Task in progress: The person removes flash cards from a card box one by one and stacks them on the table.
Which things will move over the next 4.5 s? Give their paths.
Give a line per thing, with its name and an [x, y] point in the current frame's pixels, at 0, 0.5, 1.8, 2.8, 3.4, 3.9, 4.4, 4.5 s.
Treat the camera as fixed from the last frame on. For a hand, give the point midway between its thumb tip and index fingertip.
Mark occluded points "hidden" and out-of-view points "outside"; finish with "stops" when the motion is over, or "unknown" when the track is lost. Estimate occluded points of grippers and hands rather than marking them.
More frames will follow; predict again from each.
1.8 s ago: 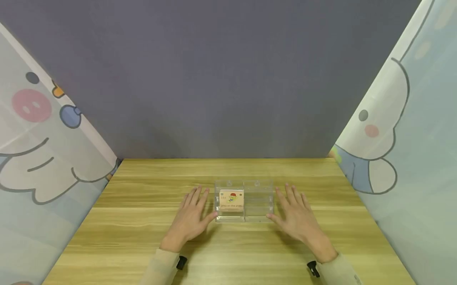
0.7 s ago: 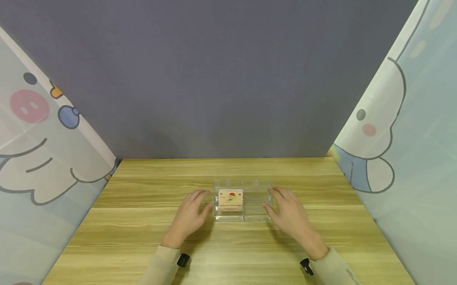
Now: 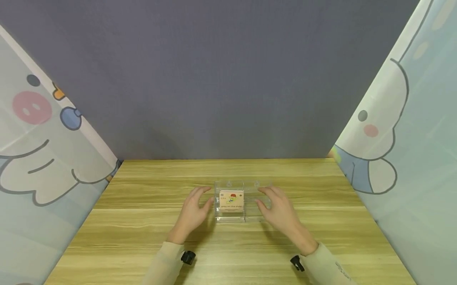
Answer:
left hand: [210, 196] [213, 195] [215, 187] stops
right hand: [257, 199] [249, 200] [239, 198] [238, 199] [239, 198] [239, 194] stops

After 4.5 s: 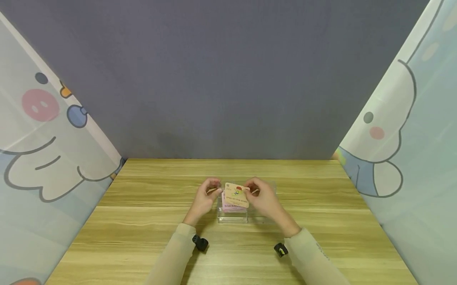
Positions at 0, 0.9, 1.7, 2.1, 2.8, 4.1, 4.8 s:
cream "play on the slide" flash card: [237, 195] [245, 202] [252, 213] [256, 219] [257, 232] [252, 243] [252, 244]
right hand: [243, 193] [253, 197] [261, 208] [265, 215] [263, 227] [257, 238] [258, 234]

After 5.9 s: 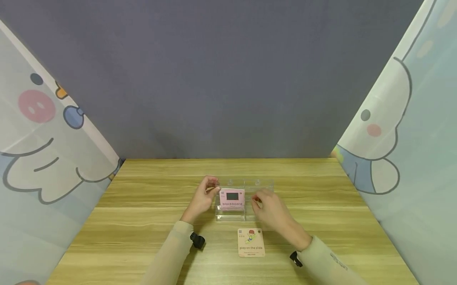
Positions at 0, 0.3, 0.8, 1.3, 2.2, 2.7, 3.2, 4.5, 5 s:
right hand: [253, 206] [252, 201] [247, 195] [242, 195] [236, 197] [237, 197] [238, 195] [241, 189] [243, 189]

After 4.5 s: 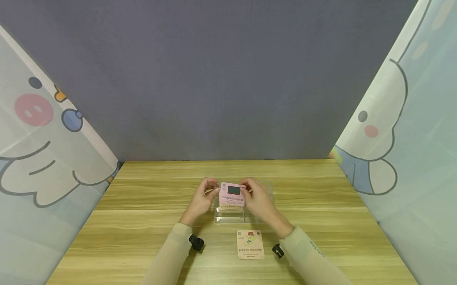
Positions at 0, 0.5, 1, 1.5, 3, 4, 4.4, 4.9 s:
pink "blackboard" flash card: [232, 195] [235, 196] [238, 197] [243, 198] [250, 215] [248, 228] [249, 231] [250, 237]
right hand: [239, 191] [242, 191] [245, 192] [250, 192] [257, 211] [256, 223] [256, 227] [256, 231]

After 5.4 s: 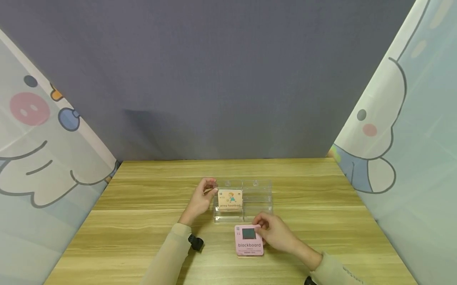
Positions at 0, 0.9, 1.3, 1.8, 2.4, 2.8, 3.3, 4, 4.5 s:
right hand: [254, 233] [255, 235] [254, 236] [254, 237] [254, 238] [255, 235] [254, 228] [253, 214] [250, 205]

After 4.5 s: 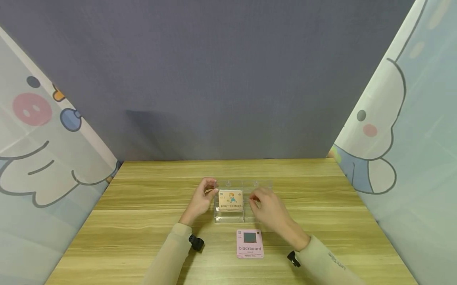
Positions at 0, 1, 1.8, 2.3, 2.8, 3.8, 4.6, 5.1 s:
right hand: [250, 205] [241, 197] [236, 197] [235, 197] [235, 197] [235, 198] [236, 195] [237, 193]

